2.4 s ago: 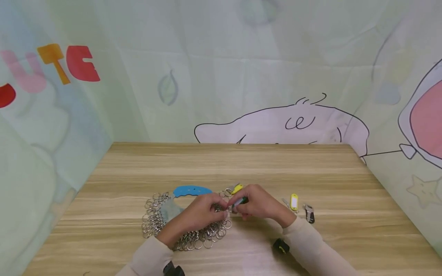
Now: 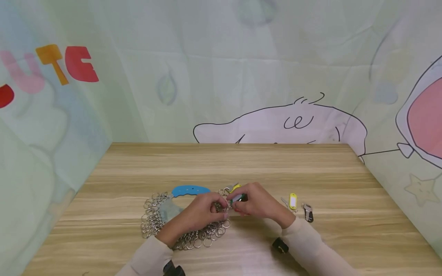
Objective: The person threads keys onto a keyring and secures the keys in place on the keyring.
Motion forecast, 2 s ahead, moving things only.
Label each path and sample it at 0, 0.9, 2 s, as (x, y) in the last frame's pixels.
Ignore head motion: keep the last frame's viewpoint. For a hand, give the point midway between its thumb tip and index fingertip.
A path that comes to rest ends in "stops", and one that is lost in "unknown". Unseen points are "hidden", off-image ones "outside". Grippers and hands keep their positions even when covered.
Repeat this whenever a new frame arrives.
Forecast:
key with green tag: (239, 199) (245, 213) (245, 215)
left hand: (219, 211) (220, 210) (218, 192)
right hand: (223, 202) (238, 215) (260, 178)

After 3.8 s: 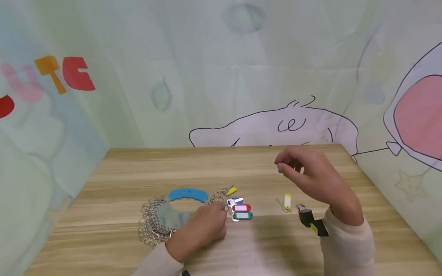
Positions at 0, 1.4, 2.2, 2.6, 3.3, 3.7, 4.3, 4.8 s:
left hand: (212, 222) (214, 207) (211, 205) stops
right hand: (269, 167) (266, 167) (265, 168) (267, 167) (265, 168) (261, 170) (259, 171) (266, 168)

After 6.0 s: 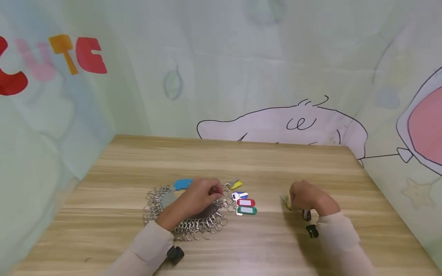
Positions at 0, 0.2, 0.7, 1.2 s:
key with yellow tag: (287, 202) (285, 198) (277, 162) (279, 156)
right hand: (287, 202) (283, 198) (272, 159) (266, 145)

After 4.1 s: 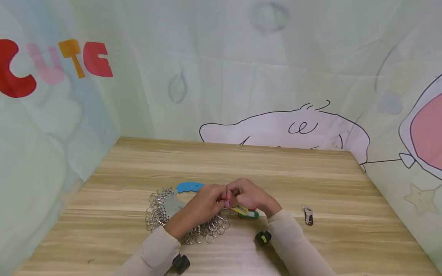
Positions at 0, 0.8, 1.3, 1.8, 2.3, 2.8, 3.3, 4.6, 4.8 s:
left hand: (218, 200) (217, 196) (215, 190) (218, 202) (218, 202) (218, 203) (219, 202) (220, 200) (222, 199)

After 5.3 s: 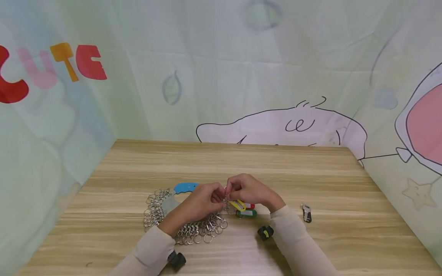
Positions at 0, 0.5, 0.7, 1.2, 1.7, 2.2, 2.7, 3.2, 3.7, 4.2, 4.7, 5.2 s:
key with yellow tag: (238, 205) (238, 206) (237, 205) (237, 206) (237, 206) (237, 205) (238, 205) (237, 205) (236, 205) (237, 206) (237, 206) (247, 214)
right hand: (220, 195) (220, 196) (220, 197) (220, 197) (220, 197) (221, 196) (220, 196) (220, 197) (221, 195) (221, 198) (219, 197) (228, 207)

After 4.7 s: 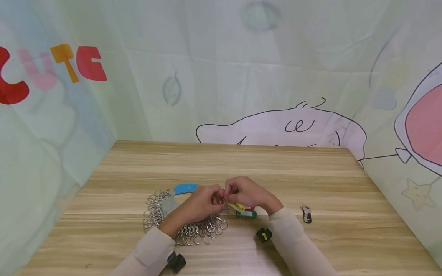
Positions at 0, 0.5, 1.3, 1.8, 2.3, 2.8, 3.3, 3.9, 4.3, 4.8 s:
key with yellow tag: (237, 207) (247, 214) (246, 220) stops
left hand: (216, 202) (220, 209) (216, 224) (218, 220) (219, 221) (215, 210) (213, 206) (214, 206) (214, 201) (214, 205)
right hand: (219, 198) (228, 207) (232, 212) (233, 204) (231, 202) (221, 206) (219, 205) (218, 199) stops

